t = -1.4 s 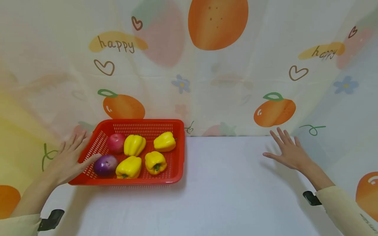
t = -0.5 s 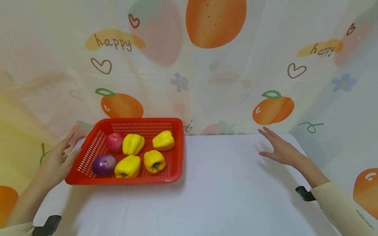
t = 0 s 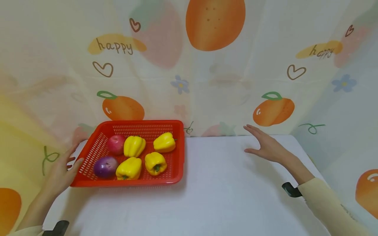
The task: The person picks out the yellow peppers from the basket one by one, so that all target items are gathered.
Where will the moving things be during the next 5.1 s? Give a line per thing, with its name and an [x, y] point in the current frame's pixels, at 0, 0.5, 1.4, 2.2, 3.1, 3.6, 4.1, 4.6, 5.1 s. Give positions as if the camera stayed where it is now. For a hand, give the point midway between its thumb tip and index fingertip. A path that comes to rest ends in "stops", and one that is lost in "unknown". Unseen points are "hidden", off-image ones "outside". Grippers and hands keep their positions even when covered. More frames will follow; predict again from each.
yellow bell pepper: [165, 143] [165, 143] [165, 143] [165, 143] [161, 143] [162, 140] [164, 136] [177, 130] [194, 129]
left hand: [79, 149] [79, 155] [81, 154] stops
right hand: [241, 139] [221, 135] [189, 130] [166, 134] [158, 138] [158, 137] [159, 136] [172, 129] [188, 129]

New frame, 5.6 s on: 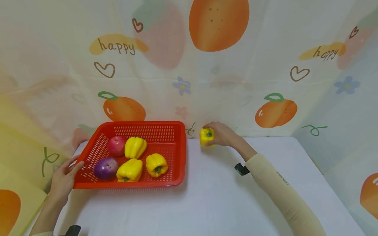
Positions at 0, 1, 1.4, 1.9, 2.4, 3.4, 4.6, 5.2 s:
yellow bell pepper: [157, 165] [157, 165] [157, 165] [157, 165] [157, 165] [157, 165] [155, 164] [161, 155]
right hand: [201, 136] [204, 138] [204, 133] [189, 137] [172, 146] [155, 171] [149, 167] [157, 155]

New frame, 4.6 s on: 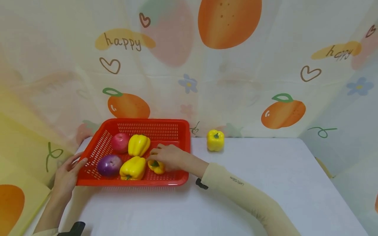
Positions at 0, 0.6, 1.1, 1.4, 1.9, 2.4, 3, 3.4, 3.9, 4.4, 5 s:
yellow bell pepper: [158, 163] [165, 154] [185, 135] [201, 130] [229, 126] [241, 132] [237, 140] stops
right hand: [152, 166] [161, 154] [181, 136] [197, 130] [224, 127] [236, 133] [234, 138] [233, 138] [233, 138] [235, 131] [218, 126]

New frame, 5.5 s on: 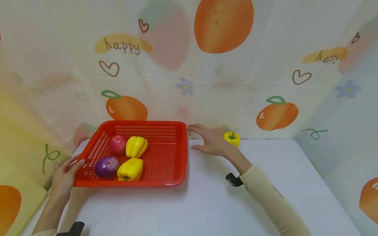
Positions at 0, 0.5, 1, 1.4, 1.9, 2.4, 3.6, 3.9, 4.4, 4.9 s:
yellow bell pepper: [131, 170] [131, 170] [131, 170] [131, 170] [131, 170] [131, 172] [159, 147] [176, 134] [201, 127] [225, 126]
right hand: [185, 138] [161, 147] [139, 162] [125, 171] [118, 175] [120, 177] [156, 146] [174, 133] [199, 127] [223, 126]

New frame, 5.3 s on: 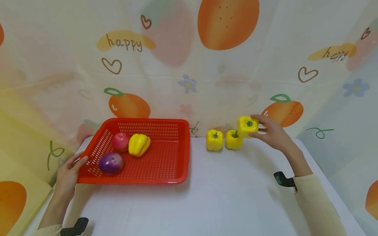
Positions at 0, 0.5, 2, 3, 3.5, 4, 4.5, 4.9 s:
yellow bell pepper: [248, 127] [257, 134] [254, 140] stops
right hand: [246, 126] [255, 132] [253, 121] [209, 111] [188, 116] [170, 121] [153, 128] [144, 137]

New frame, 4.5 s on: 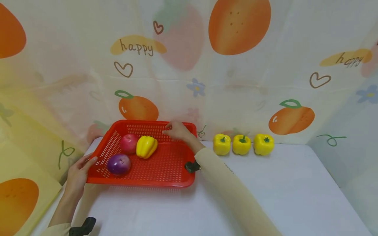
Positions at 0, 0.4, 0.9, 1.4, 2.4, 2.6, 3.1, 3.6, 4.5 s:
yellow bell pepper: [146, 147] [146, 147] [146, 147] [149, 143] [173, 131] [182, 131] [205, 125] [233, 124] [282, 131]
right hand: [161, 130] [151, 139] [144, 142] [146, 136] [170, 129] [179, 129] [201, 124] [230, 122] [279, 129]

